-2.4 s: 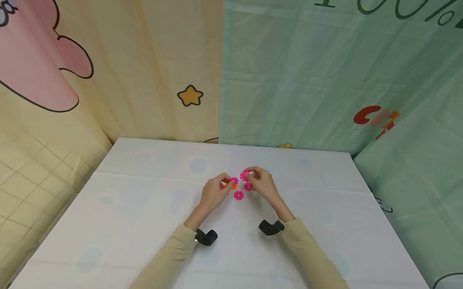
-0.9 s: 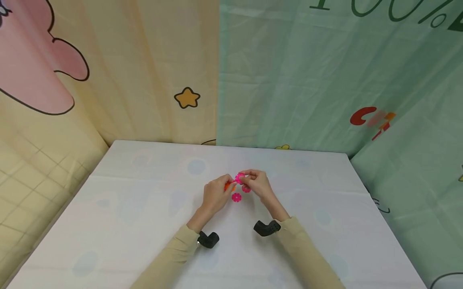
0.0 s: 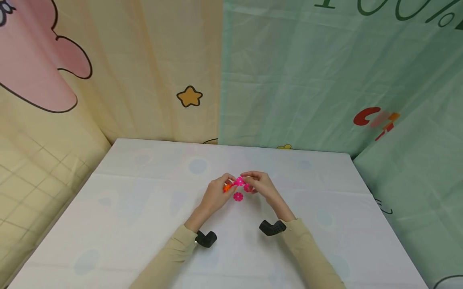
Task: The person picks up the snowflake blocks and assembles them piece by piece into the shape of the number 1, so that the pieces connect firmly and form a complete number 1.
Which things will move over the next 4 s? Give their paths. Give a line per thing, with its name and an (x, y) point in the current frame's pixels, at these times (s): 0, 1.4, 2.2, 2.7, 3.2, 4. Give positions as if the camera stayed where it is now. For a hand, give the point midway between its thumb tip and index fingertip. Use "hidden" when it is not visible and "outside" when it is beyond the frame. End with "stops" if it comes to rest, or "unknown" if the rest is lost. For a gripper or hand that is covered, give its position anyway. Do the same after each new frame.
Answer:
pink snowflake block: (237, 182) (222, 181) hidden hidden hidden hidden
pink snowflake block: (242, 180) (229, 177) (231, 180) stops
pink snowflake block: (247, 188) (247, 188) (249, 187) (247, 181) (244, 177) (239, 176)
right hand: (241, 178) (247, 187) (247, 185) (246, 179) (243, 174) (238, 174)

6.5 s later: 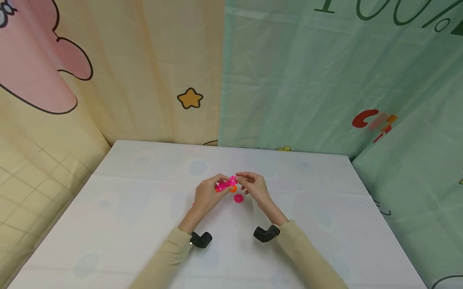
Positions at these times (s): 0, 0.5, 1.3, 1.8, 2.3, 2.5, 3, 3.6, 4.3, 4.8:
pink snowflake block: (238, 198) (238, 198) (239, 198) (239, 187) (242, 174) (241, 174) (239, 176) (238, 177) (239, 176) (234, 174)
right hand: (235, 177) (238, 188) (237, 198) (237, 186) (240, 173) stops

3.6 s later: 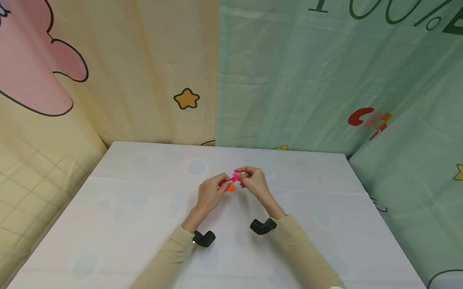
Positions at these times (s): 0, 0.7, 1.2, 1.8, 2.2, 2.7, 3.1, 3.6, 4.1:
orange snowflake block: (231, 189) (231, 189) (231, 189) (230, 187) (230, 188) (234, 184) (238, 177) (238, 172) (236, 172)
left hand: (230, 183) (230, 180) (225, 179) (224, 176) (223, 177) (224, 179) (224, 180) (225, 182) (227, 182)
right hand: (235, 174) (236, 171) (236, 174) (229, 187) (228, 189) (233, 183) (236, 176) (236, 169) (234, 170)

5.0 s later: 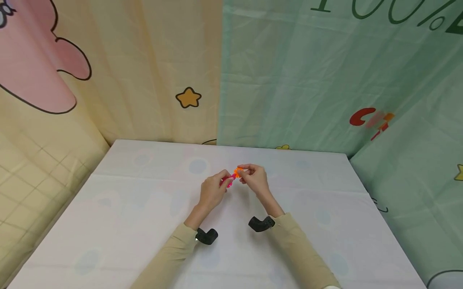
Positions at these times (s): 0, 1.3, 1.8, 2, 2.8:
pink and orange snowflake block chain: (227, 182) (228, 194) (234, 191) stops
orange snowflake block: (237, 172) (242, 167) (242, 163) (240, 163) (237, 163)

